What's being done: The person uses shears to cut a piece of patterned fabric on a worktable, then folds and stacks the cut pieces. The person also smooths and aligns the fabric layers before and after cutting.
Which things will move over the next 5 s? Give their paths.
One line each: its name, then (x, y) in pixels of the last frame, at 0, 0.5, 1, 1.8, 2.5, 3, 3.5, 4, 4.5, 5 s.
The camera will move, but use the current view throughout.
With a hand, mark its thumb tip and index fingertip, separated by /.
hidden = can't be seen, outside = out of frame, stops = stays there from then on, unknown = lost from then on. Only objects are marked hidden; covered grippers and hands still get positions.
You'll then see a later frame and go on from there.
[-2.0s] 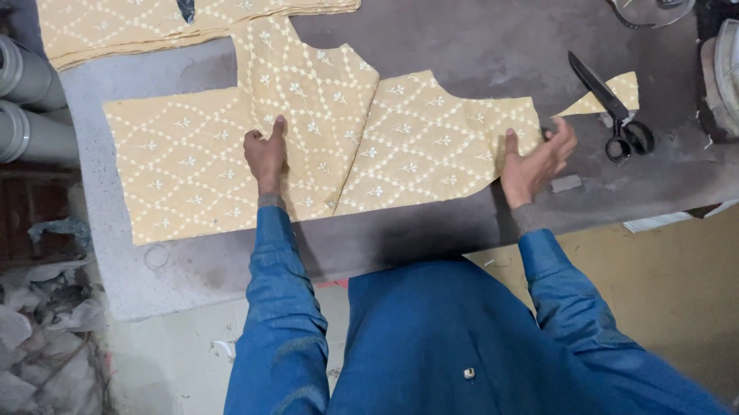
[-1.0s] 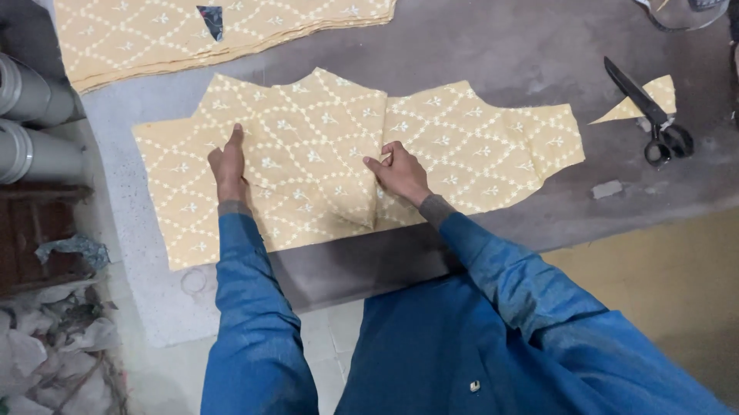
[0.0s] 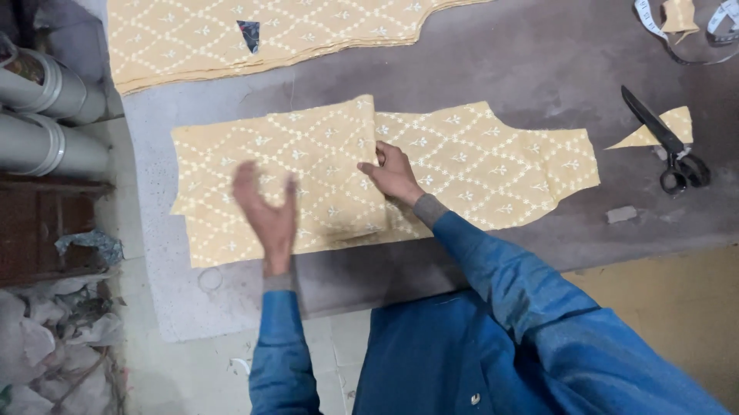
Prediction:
short beige patterned fabric piece with curved edge: (303, 173) (514, 53) (553, 54) (610, 54) stops
long beige patterned fabric panel with tapered end: (427, 167) (427, 167) (427, 167) (376, 178) (371, 177) (375, 178) (375, 179) (348, 185) (296, 184) (311, 185)
left hand: (323, 186)/(281, 161) (427, 172)/(385, 135) (497, 229)/(489, 213) (451, 244)/(448, 228) (449, 233)/(443, 232) (454, 248)/(462, 234) (482, 235)/(472, 220) (432, 171)/(425, 163) (246, 202)/(238, 201) (242, 215)/(225, 211)
right hand: (364, 164)/(364, 151) outside/(614, 2) unknown

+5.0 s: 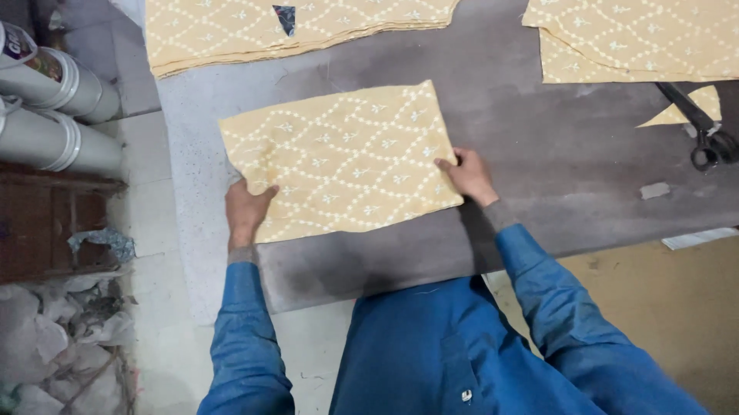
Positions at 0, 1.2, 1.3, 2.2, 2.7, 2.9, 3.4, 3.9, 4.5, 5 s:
long beige patterned fabric panel with tapered end: (343, 161) (359, 174) (363, 161) outside outside outside stops
long beige patterned fabric panel with square end: (294, 25) (294, 25) (294, 25) (294, 25) (294, 25) (294, 25) outside outside (402, 85) (442, 176)
small dark blue fabric scrap: (285, 17) (285, 17) (285, 17) (285, 17) (285, 17) (285, 17) (285, 17) (292, 41) (357, 125) (357, 188)
left hand: (276, 189)/(259, 186) (322, 181)/(310, 176) (314, 158)/(301, 150) outside outside outside outside outside (288, 42)/(280, 42) (199, 149)/(199, 139)
right hand: (437, 161)/(442, 158) (383, 162)/(387, 158) (392, 136)/(394, 132) outside outside outside outside outside (536, 137)/(557, 106) (669, 202)/(671, 197)

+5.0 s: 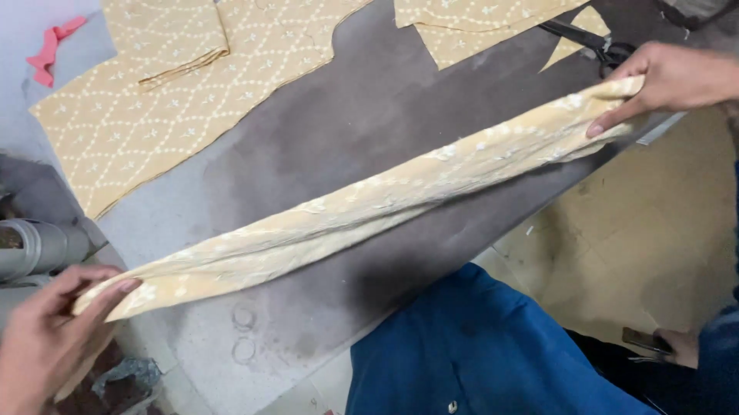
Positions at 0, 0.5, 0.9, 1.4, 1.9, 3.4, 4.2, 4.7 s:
long beige patterned fabric panel with square end: (369, 207) (373, 205) (370, 206) (367, 206) (376, 202) (387, 199) (381, 204) (374, 205)
small dark blue fabric scrap: (320, 235) (342, 283) (351, 279) (352, 277) (362, 277) stops
left hand: (136, 285)/(133, 275) (251, 222)/(233, 212) (207, 252)/(191, 244) (210, 306)/(202, 312) (232, 321)/(209, 331) (491, 193)/(489, 190) (449, 210)/(452, 192) (470, 206)/(481, 192)
right hand: (591, 135)/(592, 128) (516, 90)/(533, 83) (522, 82)/(539, 87) (533, 110)/(570, 107) (542, 114)/(553, 110) (546, 123)/(549, 117) (488, 153)/(486, 156) (532, 103)/(537, 106)

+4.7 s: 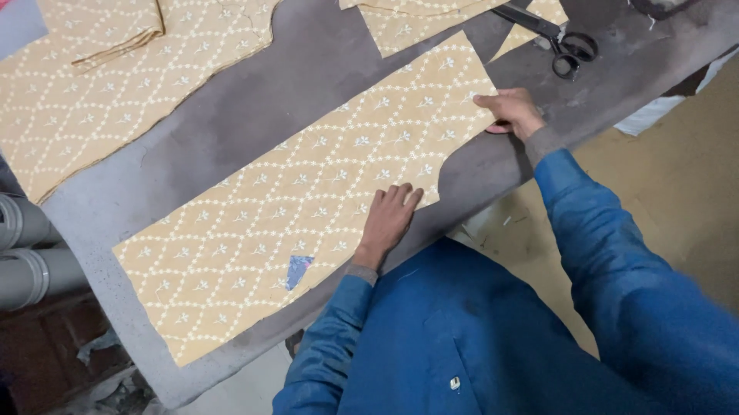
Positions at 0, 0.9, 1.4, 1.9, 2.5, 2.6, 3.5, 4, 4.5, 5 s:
left hand: (407, 205)/(419, 192) (419, 215)/(431, 201) (432, 204)/(428, 188) (444, 200)/(444, 172) (437, 226)/(431, 187) (437, 227)/(431, 188) (422, 222)/(432, 197) (415, 210)/(430, 187) (419, 206)/(432, 194) (421, 207)/(432, 194)
right hand: (479, 99)/(487, 102) (498, 110)/(499, 103) (495, 109)/(498, 99) (465, 61)/(472, 58) (456, 40)/(467, 39) (459, 41)/(469, 33) (478, 77)/(487, 66) (460, 51)/(479, 45) (470, 46)/(473, 27) (464, 50)/(470, 29)

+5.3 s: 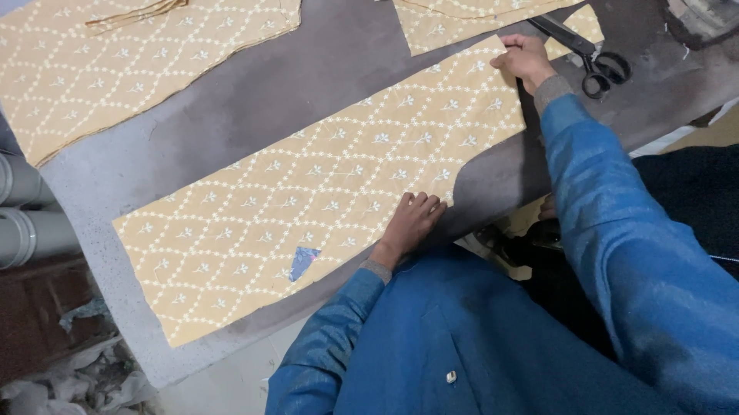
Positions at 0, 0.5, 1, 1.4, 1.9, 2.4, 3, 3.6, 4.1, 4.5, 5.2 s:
left hand: (433, 213)/(444, 201) (433, 212)/(444, 202) (433, 216)/(444, 203) (433, 216)/(444, 202) (430, 218)/(443, 204) (400, 232)/(388, 201) (212, 280)/(174, 282) (348, 245)/(344, 241) (349, 250)/(350, 246) (343, 258)/(349, 249) (143, 331)/(158, 333)
right hand: (492, 61)/(497, 41) (499, 68)/(504, 50) (497, 76)/(510, 74) (516, 119)/(520, 112) (516, 123)/(522, 114) (426, 118)/(458, 85) (417, 138)/(445, 107) (378, 241)/(379, 215) (397, 220)/(395, 219) (395, 229)/(392, 225) (389, 228)/(393, 227)

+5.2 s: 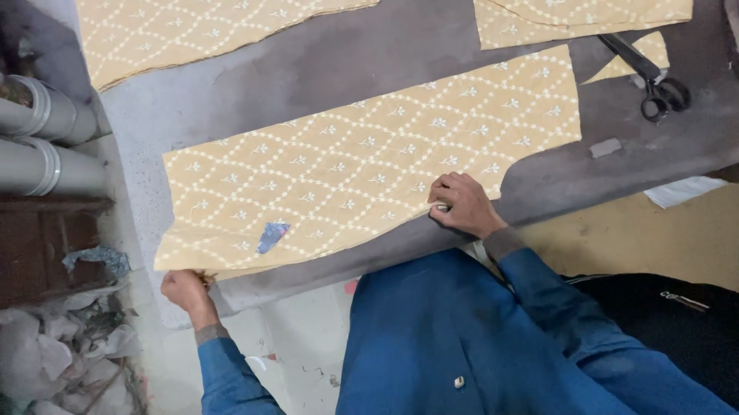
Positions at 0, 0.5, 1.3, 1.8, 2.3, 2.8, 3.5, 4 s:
long beige patterned fabric panel with square end: (372, 167) (373, 160) (369, 165) (369, 165) (370, 161) (373, 164) (364, 174) (357, 172)
small dark blue fabric scrap: (273, 235) (273, 235) (273, 235) (273, 235) (273, 235) (276, 199) hidden hidden
left hand: (168, 261)/(179, 268) (196, 241)/(186, 249) (189, 263)/(185, 271) (193, 258)/(187, 263) (197, 262)/(189, 267) (276, 201)/(258, 196) (182, 152)/(183, 131) (200, 153)/(195, 156)
right hand: (429, 204)/(433, 203) (429, 205)/(432, 202) (429, 205)/(427, 204) (430, 199)/(429, 196) (432, 200)/(430, 198) (430, 201)/(432, 198) (476, 113)/(475, 115) (547, 50)/(580, 41)

